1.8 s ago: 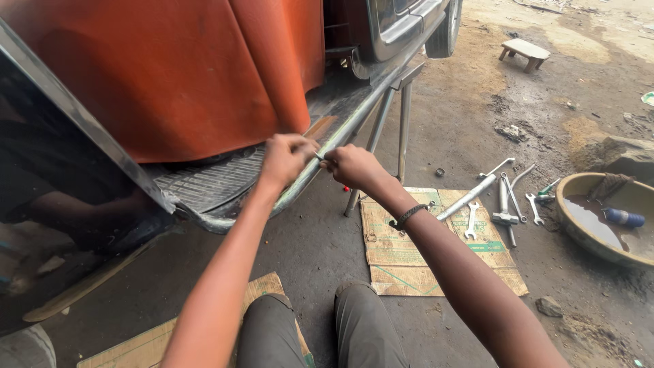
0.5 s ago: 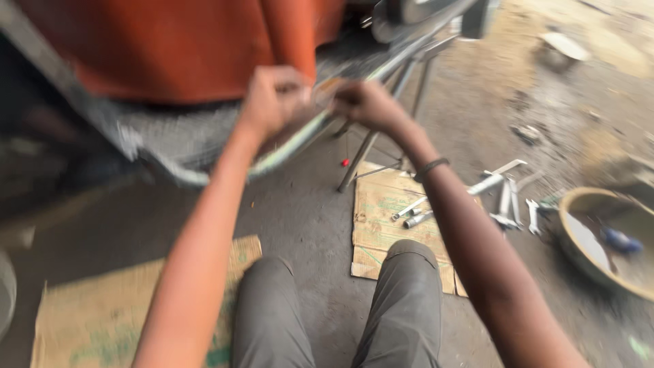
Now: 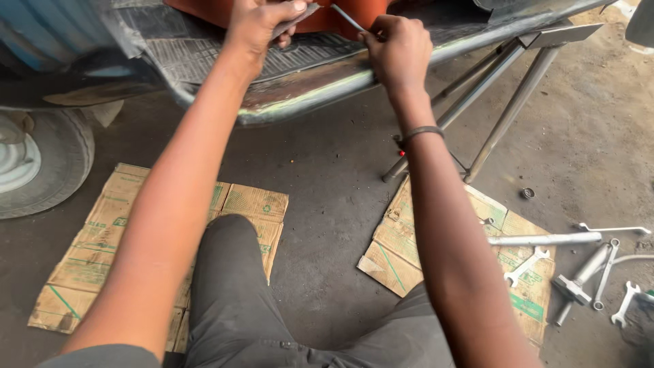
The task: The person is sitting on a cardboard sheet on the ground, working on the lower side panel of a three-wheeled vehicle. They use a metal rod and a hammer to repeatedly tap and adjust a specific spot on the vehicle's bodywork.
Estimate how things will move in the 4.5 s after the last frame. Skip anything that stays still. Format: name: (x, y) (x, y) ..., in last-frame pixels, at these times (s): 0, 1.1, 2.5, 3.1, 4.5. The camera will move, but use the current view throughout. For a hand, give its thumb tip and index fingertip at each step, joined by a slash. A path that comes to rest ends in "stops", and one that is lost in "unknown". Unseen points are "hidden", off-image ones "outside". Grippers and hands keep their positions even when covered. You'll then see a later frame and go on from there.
thin metal rod: (350, 20) (320, 51) (267, 89) (282, 80) (265, 68)
small grey piece of sandpaper: (296, 18) hidden (225, 71) (270, 69) (271, 68)
left hand: (300, 5)/(296, 7) (282, 81)/(281, 76) (225, 72)/(209, 60) (276, 78)/(281, 72) (271, 73)/(277, 55)
right hand: (356, 31)/(367, 28) (335, 56)/(342, 56) (274, 93)/(279, 93) (278, 81)/(278, 79) (278, 71)/(275, 79)

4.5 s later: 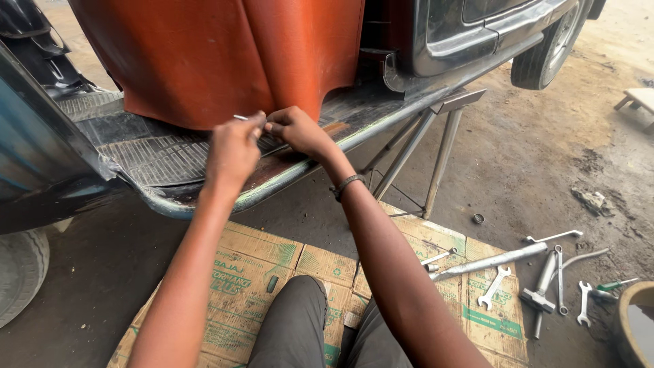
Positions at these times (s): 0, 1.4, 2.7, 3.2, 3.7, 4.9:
small grey piece of sandpaper: (257, 124) (254, 130) (256, 116) (254, 125) (250, 116) (238, 115)
left hand: (258, 128)/(264, 112) (258, 131)/(259, 114) (254, 117)/(257, 108) (261, 125)/(263, 113) (255, 123)/(255, 106) (241, 118)/(239, 104)

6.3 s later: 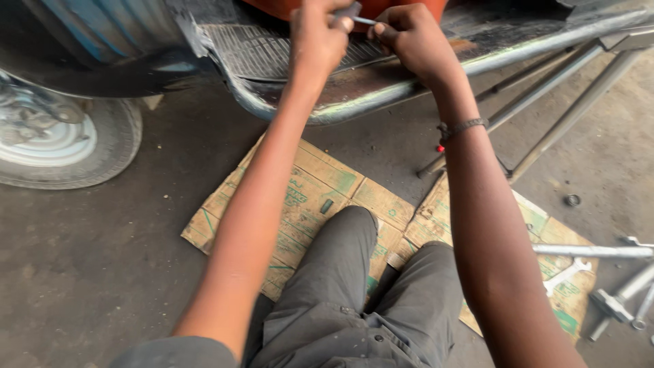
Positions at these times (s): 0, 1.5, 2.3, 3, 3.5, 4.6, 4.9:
thin metal rod: (365, 21) (369, 21) (367, 25) (376, 33) (374, 31) (368, 23) (363, 23)
small grey piece of sandpaper: (346, 12) (352, 15) (347, 20) (367, 33) (364, 32) (355, 17) (341, 9)
left hand: (346, 19)/(345, 3) (358, 17)/outside (349, 23)/(353, 6) (370, 35)/(374, 20) (372, 31)/(376, 12) (363, 20)/outside (344, 14)/outside
right hand: (374, 20)/(374, 33) (373, 28)/(374, 29) stops

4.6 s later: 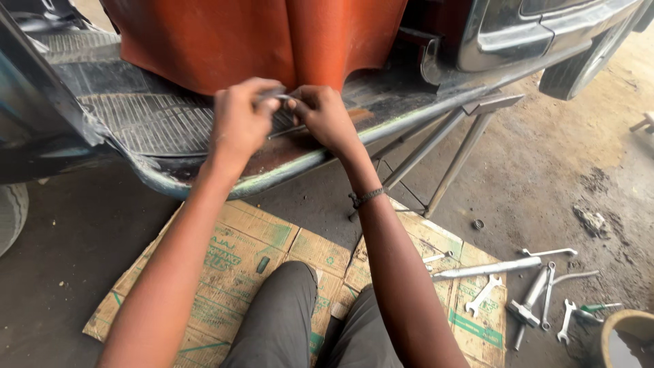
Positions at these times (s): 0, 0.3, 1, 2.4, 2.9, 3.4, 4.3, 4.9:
small grey piece of sandpaper: (269, 96) (255, 90) (260, 97) (269, 108) (271, 106) (275, 106) (258, 101) (258, 112)
left hand: (276, 98)/(276, 81) (258, 94)/(258, 78) (266, 98)/(266, 81) (280, 107)/(281, 93) (278, 107)/(278, 95) (280, 108)/(280, 93) (259, 101)/(261, 91) (259, 109)/(260, 103)
right hand: (289, 101)/(291, 108) (289, 102)/(292, 111) (291, 107)/(290, 105) (297, 111)/(294, 103) (294, 108)/(291, 101) (297, 108)/(297, 100) (298, 109)/(298, 103) (306, 96)/(304, 99)

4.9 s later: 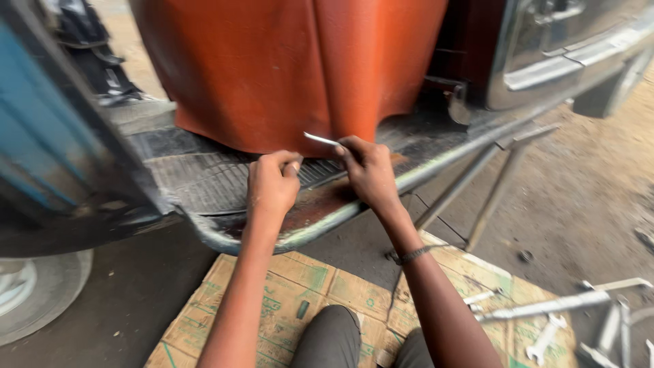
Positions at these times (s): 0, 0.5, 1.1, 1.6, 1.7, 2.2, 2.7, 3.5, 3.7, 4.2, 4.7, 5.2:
thin metal rod: (323, 140) (325, 142) (326, 141) (324, 143) (325, 144) (326, 145) (322, 149) (318, 156) (314, 157) (318, 155) stops
small grey piece of sandpaper: (294, 162) (288, 140) (293, 141) (300, 140) (301, 140) (303, 141) (303, 140) (313, 154) (319, 155) (303, 149) (306, 150) (308, 153)
left hand: (296, 160)/(296, 153) (293, 145)/(290, 127) (298, 147)/(294, 126) (302, 147)/(298, 126) (304, 148)/(300, 125) (306, 151)/(296, 119) (307, 147)/(309, 129) (316, 156)/(322, 143) (320, 167)/(325, 154) (307, 156)/(309, 144) (310, 156)/(313, 139) (314, 158)/(313, 140)
right hand: (339, 145)/(337, 147) (338, 147)/(338, 151) (335, 148)/(334, 158) (335, 151)/(329, 154) (335, 151)/(330, 154) (334, 152)/(328, 152) (330, 154)/(326, 168) (328, 158)/(327, 172) (325, 160)/(326, 173) (327, 156)/(327, 167) (335, 154)/(328, 167) (333, 156)/(333, 157)

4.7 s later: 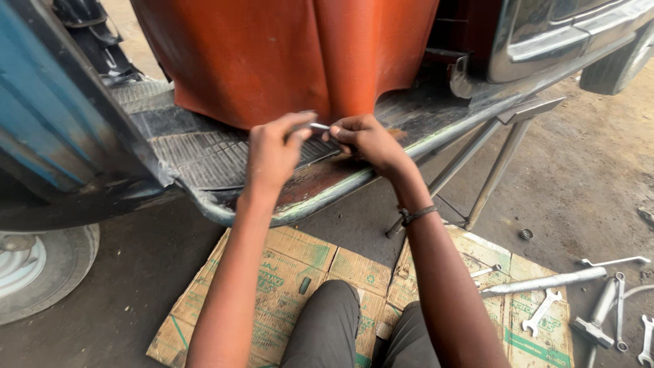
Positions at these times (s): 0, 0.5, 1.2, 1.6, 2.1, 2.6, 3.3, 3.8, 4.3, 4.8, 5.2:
small grey piece of sandpaper: (304, 123) (306, 126) (321, 129) (318, 123) (307, 115) (305, 113) (323, 121) (312, 120) (308, 116) (304, 113) (325, 121)
left hand: (308, 129)/(311, 111) (311, 131)/(311, 113) (321, 133)/(326, 119) (314, 135)/(321, 122) (306, 125)/(310, 111) (305, 122)/(310, 109) (318, 132)/(325, 122) (312, 130)/(319, 118) (308, 124)/(315, 113) (299, 121)/(305, 110) (322, 130)/(330, 116)
right hand: (333, 128)/(326, 141) (331, 130)/(332, 132) (329, 133)/(331, 132) (327, 133)/(332, 145) (327, 138)/(332, 147) (328, 140)/(334, 149) (326, 138)/(333, 145) (325, 140)/(333, 145) (327, 140)/(330, 142) (326, 141)/(331, 144) (329, 133)/(335, 146)

